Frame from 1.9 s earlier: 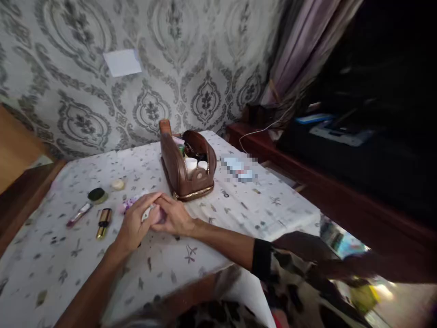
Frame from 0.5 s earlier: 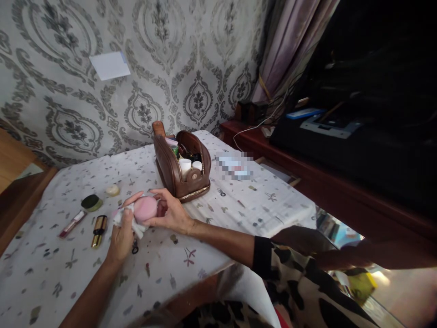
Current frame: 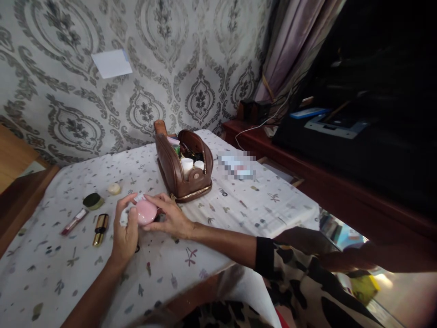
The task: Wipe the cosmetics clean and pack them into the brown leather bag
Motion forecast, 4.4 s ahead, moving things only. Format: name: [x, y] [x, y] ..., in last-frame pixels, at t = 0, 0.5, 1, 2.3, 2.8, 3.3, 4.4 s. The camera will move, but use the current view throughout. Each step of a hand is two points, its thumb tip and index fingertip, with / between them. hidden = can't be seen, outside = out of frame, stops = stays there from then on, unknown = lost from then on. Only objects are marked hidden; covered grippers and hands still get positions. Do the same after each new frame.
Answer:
pink cosmetic jar: [145, 212] [146, 215] [140, 215] [139, 227] [141, 209] [144, 206] [148, 207]
white wipe: [128, 212] [125, 216] [124, 212] [134, 206] [135, 195] [133, 214] [139, 227]
left hand: [133, 206]/[137, 197] [130, 203]/[141, 198] [126, 197]/[139, 197] [134, 201]/[139, 204] [148, 215]/[142, 196] [149, 214]/[144, 211] [136, 206]/[135, 214]
right hand: [141, 234]/[140, 195] [141, 235]/[140, 201] [140, 231]/[144, 198] [142, 249]/[138, 216] [144, 225]/[147, 203] [145, 222]/[149, 197] [145, 218]/[148, 199]

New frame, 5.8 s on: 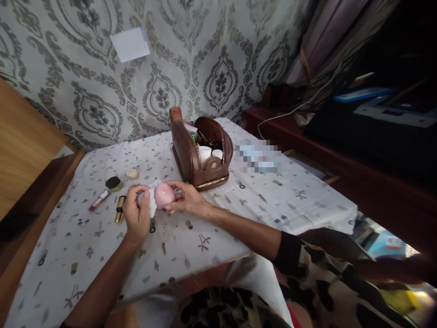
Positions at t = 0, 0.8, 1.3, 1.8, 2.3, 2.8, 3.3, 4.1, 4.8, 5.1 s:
pink cosmetic jar: [165, 195] [166, 211] [172, 196] [165, 192] [207, 149] [213, 110] [205, 121] [205, 123] [200, 139] [200, 138]
white wipe: [150, 201] [156, 200] [160, 200] [154, 210] [159, 182] [173, 159] [182, 144] hidden hidden hidden
left hand: [145, 192]/[147, 191] [155, 194]/[157, 193] [159, 197]/[160, 194] [158, 191]/[160, 188] [161, 163]/[169, 152] [182, 135]/[201, 134] [179, 135]/[194, 132] [180, 133]/[190, 131] [178, 138]/[191, 132] [177, 138]/[191, 132]
right hand: [164, 210]/[161, 187] [161, 223]/[158, 203] [162, 213]/[166, 193] [164, 206]/[166, 179] [204, 160]/[209, 132] [209, 117]/[213, 101] [204, 126]/[208, 120] [207, 127]/[207, 121] [202, 136]/[201, 136] [205, 133]/[200, 133]

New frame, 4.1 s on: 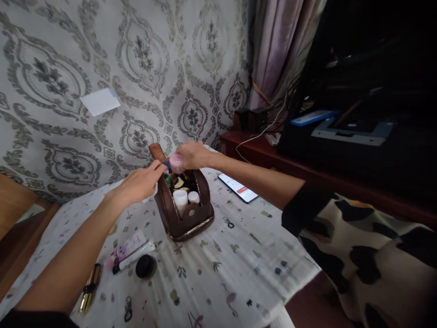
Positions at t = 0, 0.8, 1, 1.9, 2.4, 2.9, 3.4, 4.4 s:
pink cosmetic jar: [178, 163] [177, 177] stops
white wipe: hidden hidden hidden [91, 241] [75, 249] [89, 241] [135, 250] [126, 261]
green-lidded jar: [76, 254] [76, 254] [76, 254] [76, 254] [76, 254] hidden hidden [144, 252]
left hand: [150, 180]/[163, 174] [149, 185]/[164, 175] [148, 185]/[164, 175] [80, 237]/[91, 225] [66, 247]/[73, 239] [91, 242]/[88, 232] [140, 255]/[138, 235] [128, 257]/[132, 250]
right hand: [179, 168]/[180, 161] [178, 175]/[178, 174] [180, 172]/[176, 171] [177, 176]/[166, 180] [142, 256]/[135, 263] [147, 249]/[142, 251] [141, 266]/[138, 248] [128, 292]/[131, 250]

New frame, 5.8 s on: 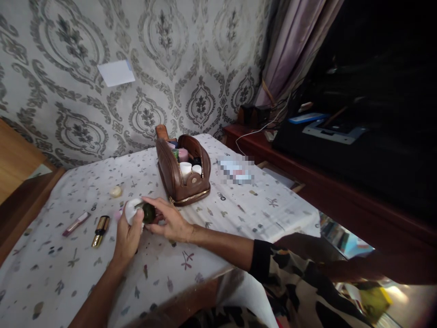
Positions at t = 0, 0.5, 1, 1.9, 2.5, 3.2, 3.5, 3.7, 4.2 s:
left hand: [141, 208]/[142, 207] [143, 209]/[143, 204] [136, 206]/[139, 212] [133, 207]/[136, 215] [151, 217]/[143, 202] [132, 212]/[137, 213] [152, 217]/[143, 201] [152, 217]/[143, 204] [133, 209]/[135, 219]
right hand: [144, 228]/[139, 198] [141, 228]/[147, 203] [141, 233]/[138, 208] [141, 233]/[142, 204] [148, 209]/[152, 213] [143, 226]/[147, 207] [149, 205]/[153, 210] [148, 206]/[152, 210] [142, 234]/[148, 208]

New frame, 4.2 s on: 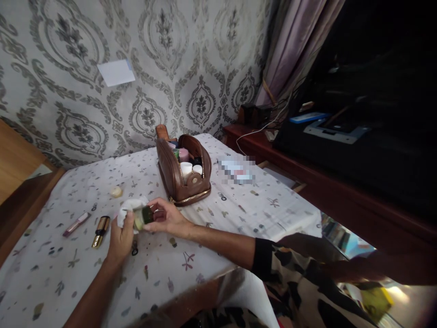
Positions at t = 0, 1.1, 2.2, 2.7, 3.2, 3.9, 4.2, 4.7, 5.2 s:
white wipe: [128, 209] [133, 215] [132, 215] [146, 223] [126, 207] [182, 184] stops
green-lidded jar: [143, 217] [153, 209] [154, 206] [158, 216] [146, 219] [201, 132] [191, 146] [188, 155] [187, 160]
left hand: [133, 209]/[135, 219] [144, 214]/[141, 217] [135, 214]/[137, 203] [151, 218]/[154, 203] [128, 206]/[135, 207] [179, 185]/[190, 165] stops
right hand: [142, 235]/[148, 209] [142, 225]/[155, 207] [147, 217]/[156, 203] [151, 229]/[149, 214] [142, 241]/[144, 210] [195, 139]/[200, 129] [190, 152]/[187, 141] [190, 158]/[185, 152] [190, 162]/[186, 159]

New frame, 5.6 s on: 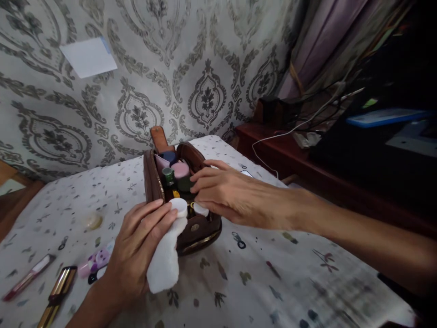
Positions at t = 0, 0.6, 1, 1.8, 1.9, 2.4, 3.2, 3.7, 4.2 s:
white wipe: [165, 258] [164, 255] [168, 256] [128, 293] [136, 293] [116, 311] [101, 297] [101, 307] [101, 318]
small black jar: hidden hidden hidden hidden hidden [138, 290] [121, 300] [119, 302] [129, 293]
left hand: [168, 243]/[178, 212] [165, 240]/[177, 208] [170, 245]/[179, 212] [118, 301]/[128, 264] [127, 296]/[137, 264] [124, 314]/[127, 274] [108, 294]/[125, 277] unknown
right hand: [198, 200]/[202, 214] [213, 212]/[196, 216] [210, 213]/[198, 213] [144, 306]/[134, 292] [138, 299]/[130, 287] [123, 325]/[116, 300] outside/[112, 287] outside/[107, 283] [117, 317]/[120, 286]

